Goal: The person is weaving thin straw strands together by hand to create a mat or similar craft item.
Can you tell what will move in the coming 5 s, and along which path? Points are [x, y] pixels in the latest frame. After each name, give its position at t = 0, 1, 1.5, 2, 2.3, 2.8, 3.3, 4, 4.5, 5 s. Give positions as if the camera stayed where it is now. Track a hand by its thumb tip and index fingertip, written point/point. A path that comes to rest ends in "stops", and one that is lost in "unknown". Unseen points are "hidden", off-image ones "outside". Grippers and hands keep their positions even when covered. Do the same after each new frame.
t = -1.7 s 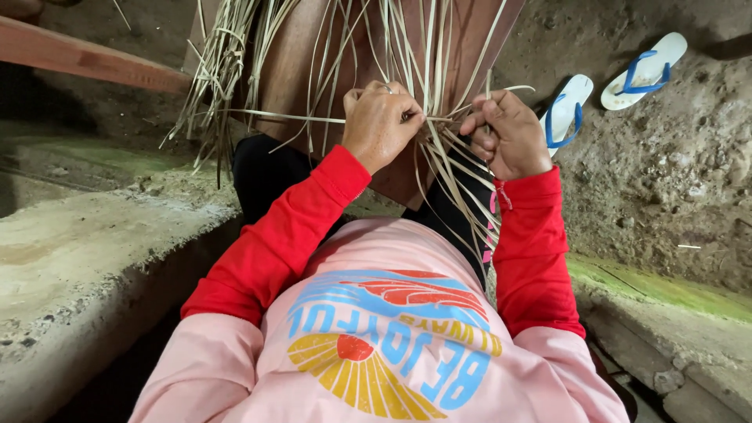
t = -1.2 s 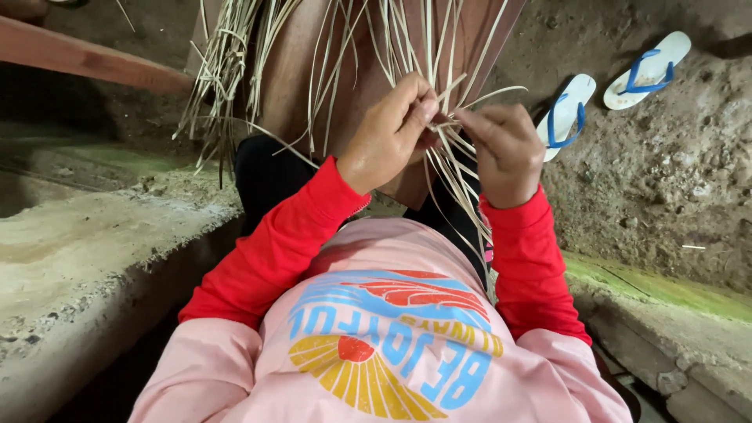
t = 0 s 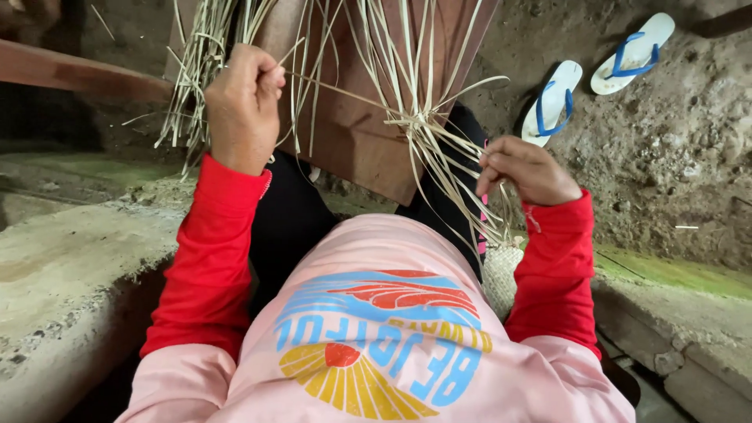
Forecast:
left hand: [277, 60]/[275, 73] [322, 94]/[325, 88] [410, 143]/[409, 142] [418, 138]/[419, 136] [422, 145]/[422, 145] [416, 141]/[418, 140] [409, 120]/[404, 118] [400, 109]/[396, 103] [406, 108]/[403, 111] [405, 116]/[400, 114]
right hand: [494, 159]/[483, 164] [530, 143]/[531, 131] [428, 145]/[422, 139] [456, 141]/[464, 128] [439, 147]/[447, 130] [457, 132]/[463, 128] [443, 107]/[457, 109] [440, 107]/[452, 108] [438, 108]/[450, 106] [414, 110]/[414, 102]

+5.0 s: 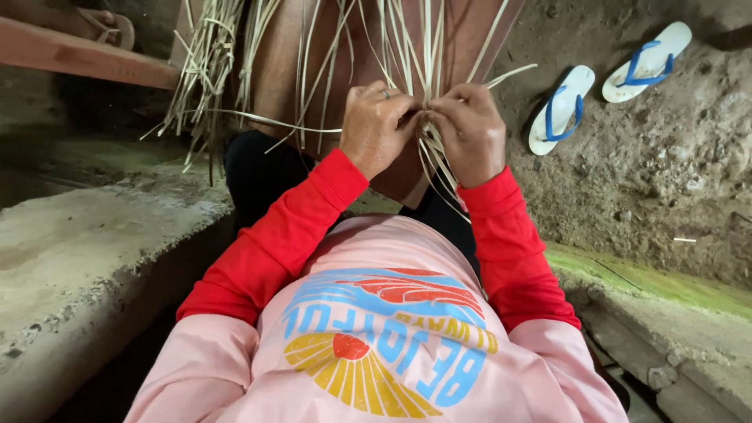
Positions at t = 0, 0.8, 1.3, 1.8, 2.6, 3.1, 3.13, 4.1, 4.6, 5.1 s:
partly woven straw piece: [425, 114] [421, 118] [422, 118] [419, 117] [419, 122] [419, 131] stops
left hand: [420, 115]/[415, 112] [413, 116]/[414, 113] [419, 124]/[415, 118] [417, 125]/[413, 116] [411, 120]/[411, 117] [409, 123]/[411, 123] [413, 125]/[414, 125] [419, 130]/[412, 125] [414, 124]/[410, 123] [415, 126]/[405, 128]
right hand: [430, 110]/[431, 102] [431, 120]/[435, 115] [425, 119]/[433, 113] [419, 117]/[426, 116] [437, 128]/[445, 125] [426, 139]/[422, 138] [427, 135]/[424, 135] [417, 126]/[428, 116] [413, 146]/[416, 145] [419, 143]/[426, 143]

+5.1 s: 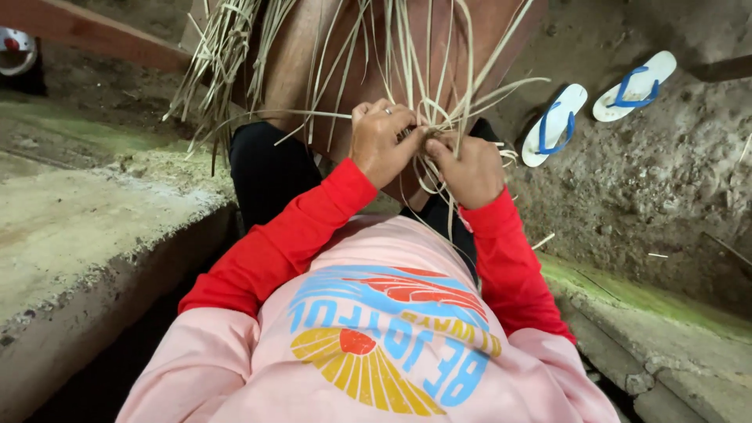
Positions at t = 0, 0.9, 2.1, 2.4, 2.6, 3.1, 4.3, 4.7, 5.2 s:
left hand: [427, 130]/[416, 131] [427, 132]/[423, 131] [423, 138]/[418, 134] [421, 136]/[420, 131] [419, 136]/[416, 132] [416, 127]/[413, 126] [427, 122]/[421, 121] [427, 125]/[419, 125] [379, 105]/[379, 88]
right hand: [429, 147]/[434, 148] [446, 133]/[452, 121] [445, 133]/[462, 137] [440, 147]/[443, 132] [444, 140]/[453, 131] [464, 215]/[457, 189] [394, 172]/[439, 148] [421, 161]/[439, 149] [425, 164]/[443, 147]

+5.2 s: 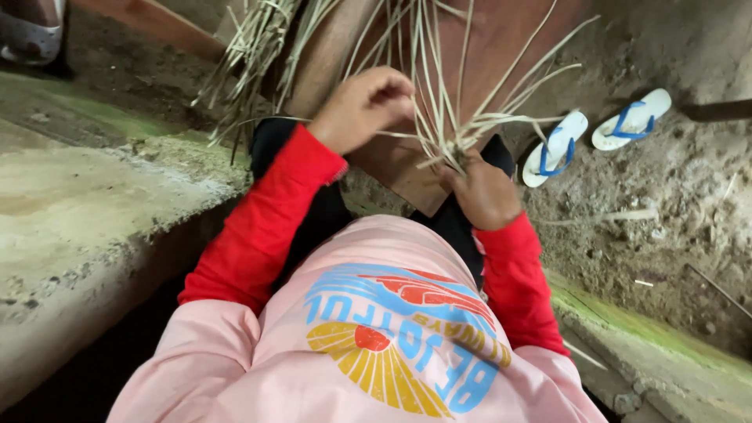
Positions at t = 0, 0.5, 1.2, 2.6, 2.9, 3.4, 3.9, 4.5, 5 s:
partly woven straw piece: [452, 150] [478, 147] [409, 167] [460, 137] [439, 132] [442, 125] [420, 176] [464, 166] [458, 140]
left hand: [409, 111]/[410, 94] [412, 164]/[403, 163] [432, 141]/[414, 118] [355, 42]/[351, 53] [443, 226]/[484, 218] [418, 138]/[421, 122] [458, 166]/[452, 147] outside/[449, 6] outside
right hand: [443, 173]/[460, 157] [468, 170]/[495, 171] [455, 199]/[433, 176] [442, 151]/[475, 128] [442, 146]/[461, 124] [463, 147]/[467, 105] [448, 188]/[428, 171] [504, 216]/[503, 200] [448, 192]/[463, 171]

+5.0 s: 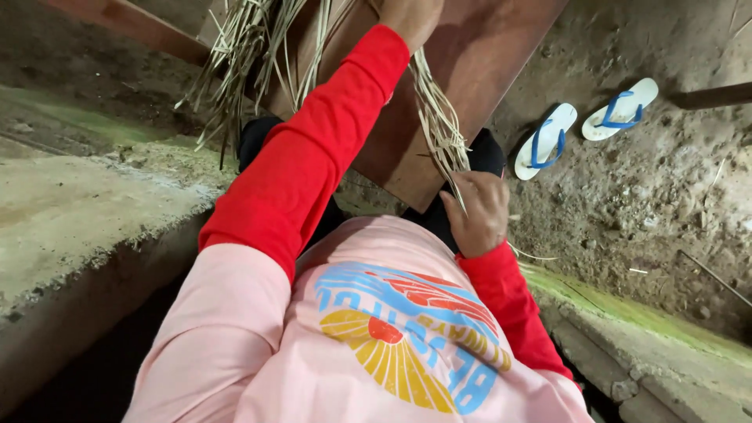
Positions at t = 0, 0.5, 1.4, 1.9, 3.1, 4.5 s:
left hand: [446, 1]/outside [446, 126]/[455, 112] [423, 143]/[426, 144] [424, 147]/[427, 147] [435, 146]/[434, 142] [436, 144]/[429, 145]
right hand: [439, 195]/[452, 173] [445, 173]/[448, 153] [432, 159]/[443, 150] [436, 153]/[440, 162] [436, 156]/[444, 143] [448, 139]/[447, 134]

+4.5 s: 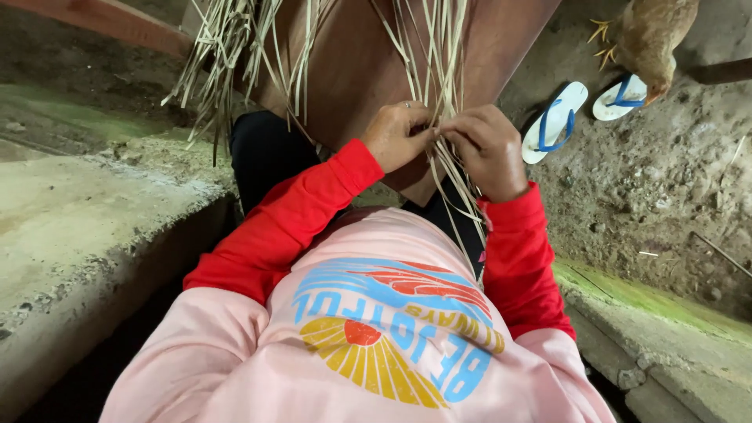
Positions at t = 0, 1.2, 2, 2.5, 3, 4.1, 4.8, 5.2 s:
partly woven straw piece: [443, 127] [438, 139] [437, 146] [443, 144] [443, 144] [380, 139] [323, 131] [260, 98]
small bunch of loose straw strands: [300, 65] [300, 65] [300, 65] [300, 65] [300, 65] [300, 65] [300, 65] [342, 16]
left hand: [435, 135]/[428, 136] [434, 131]/[412, 142] [428, 128]/[425, 120] [440, 139]/[439, 131] [432, 136]/[429, 121] [370, 84]/[377, 74] [297, 51]/[274, 54] [337, 99]/[326, 84]
right hand: [446, 130]/[444, 125] [436, 149]/[439, 146] [444, 149]/[459, 151] [431, 158]/[427, 156] [435, 162]/[430, 156] [451, 150]/[447, 145] [410, 138]/[404, 135] [332, 95]/[305, 60]

